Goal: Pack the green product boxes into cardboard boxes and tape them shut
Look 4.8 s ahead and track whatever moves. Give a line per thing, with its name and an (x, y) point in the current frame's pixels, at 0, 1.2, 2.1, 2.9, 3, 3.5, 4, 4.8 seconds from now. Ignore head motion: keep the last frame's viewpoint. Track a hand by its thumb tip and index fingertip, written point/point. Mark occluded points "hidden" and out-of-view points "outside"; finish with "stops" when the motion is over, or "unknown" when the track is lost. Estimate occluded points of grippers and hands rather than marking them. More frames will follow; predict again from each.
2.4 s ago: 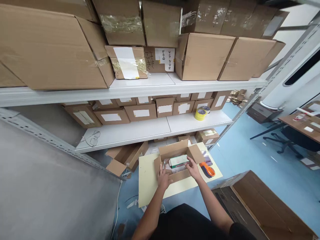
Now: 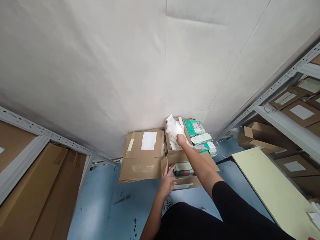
small cardboard shipping box: (184, 171) (246, 171) (315, 181) (305, 178) (304, 179) (314, 177) (315, 177) (296, 180)
white foam padding sheet: (174, 130) (254, 174) outside outside outside outside outside hidden
orange and blue tape dispenser: outside outside outside outside outside outside outside (300, 230)
left hand: (174, 183)/(175, 185) (218, 180)/(217, 182) (268, 174)/(268, 175) (262, 165)/(269, 160) (259, 166)/(269, 163) (265, 166)/(266, 164) (289, 161)/(296, 153) (281, 166)/(272, 163)
right hand: (179, 139)/(178, 138) (252, 178)/(253, 168) (314, 204)/outside outside outside outside/(313, 202) (307, 204)/(310, 211) outside

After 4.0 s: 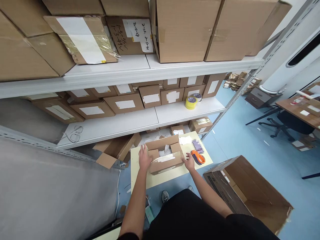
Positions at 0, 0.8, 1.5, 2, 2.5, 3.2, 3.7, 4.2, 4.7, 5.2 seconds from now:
small cardboard shipping box: (165, 156) (164, 158) (171, 158) (172, 157) (173, 158) stops
orange and blue tape dispenser: (198, 157) (194, 155) (194, 156) (186, 150) (184, 157) (182, 159) (179, 154) (177, 153) (180, 153) (182, 152)
left hand: (151, 155)/(145, 145) (155, 156)/(153, 157) (160, 155)/(157, 159) (160, 156)/(158, 159) (165, 154)/(162, 150) (179, 153)/(180, 153) (178, 149)/(179, 151) (174, 148)/(176, 149) (173, 147)/(174, 149) (160, 146)/(161, 147)
right hand: (182, 157)/(185, 154) (199, 153)/(199, 151) (197, 157)/(197, 156) (187, 152)/(185, 150) (184, 164)/(184, 161) (185, 160)/(184, 160) (184, 156)/(181, 156) (183, 161)/(182, 154) (183, 158)/(183, 153) (184, 154)/(184, 151)

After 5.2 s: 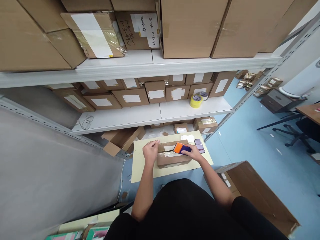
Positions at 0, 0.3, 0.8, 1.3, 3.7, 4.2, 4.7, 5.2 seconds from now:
small cardboard shipping box: (173, 155) (173, 155) (173, 155) (173, 155) (173, 152) (167, 151) (153, 152) (174, 156)
orange and blue tape dispenser: (182, 149) (175, 151) (168, 152) (168, 152) (173, 147) (187, 150) (151, 148) (170, 152)
left hand: (158, 140)/(160, 141) (155, 150)/(156, 153) (154, 153)/(154, 157) (153, 154)/(155, 156) (161, 147)/(164, 150) (155, 145)/(157, 149) (143, 144)/(140, 144) (161, 150)/(161, 150)
right hand: (182, 151)/(183, 148) (174, 152)/(178, 151) (167, 154)/(173, 150) (168, 153)/(172, 150) (172, 146)/(180, 144) (185, 148)/(192, 150) (150, 148)/(158, 148) (168, 151)/(175, 150)

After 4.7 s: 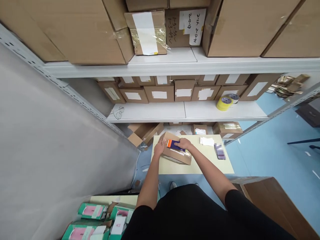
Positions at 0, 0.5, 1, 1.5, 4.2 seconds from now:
small cardboard shipping box: (175, 149) (194, 156) (197, 155) (185, 150) (186, 145)
orange and blue tape dispenser: (174, 145) (190, 152) (230, 163) (194, 147) (207, 156)
left hand: (165, 139)/(162, 139) (181, 148)/(180, 148) (183, 148)/(182, 148) (173, 142)/(170, 139) (178, 151)/(178, 150)
right hand: (173, 144)/(179, 145) (189, 150)/(195, 150) (229, 161)/(236, 164) (196, 146)/(202, 149) (196, 153)/(193, 155)

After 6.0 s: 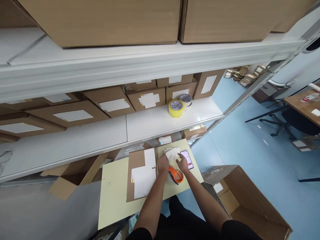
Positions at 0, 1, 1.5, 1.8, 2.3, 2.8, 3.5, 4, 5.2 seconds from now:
white shipping label: (173, 155) (180, 153) (187, 152) (182, 153) (155, 175) (135, 176) (134, 180) (134, 182) (148, 180)
left hand: (166, 156)/(167, 156) (174, 155)/(171, 154) (174, 153)/(171, 152) (177, 154)/(175, 151) (159, 183)/(158, 182) (141, 182)/(142, 177) (141, 186)/(142, 179) (140, 188)/(142, 182) (138, 188)/(147, 182)
right hand: (177, 160)/(177, 153) (188, 153)/(190, 156) (194, 153)/(195, 155) (190, 153)/(190, 153) (156, 169)/(154, 160) (154, 184)/(153, 183) (152, 186)/(153, 187) (152, 188)/(153, 189) (153, 188)/(155, 187)

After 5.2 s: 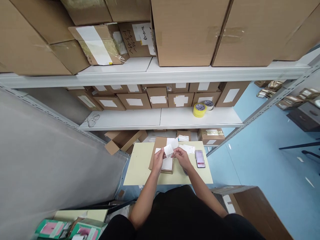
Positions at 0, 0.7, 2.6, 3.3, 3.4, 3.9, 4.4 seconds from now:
small cardboard shipping box: (162, 155) (162, 155) (162, 155) (162, 155) (162, 155) (162, 154) (146, 153)
white shipping label: (170, 147) (165, 146) (154, 161) (158, 161) (159, 160) (162, 160) hidden
left hand: (164, 148)/(168, 150) (158, 146)/(159, 152) (148, 162)/(146, 163) (150, 163)/(150, 164) (150, 164)/(149, 163) (159, 160)/(157, 153) (140, 157)/(139, 152)

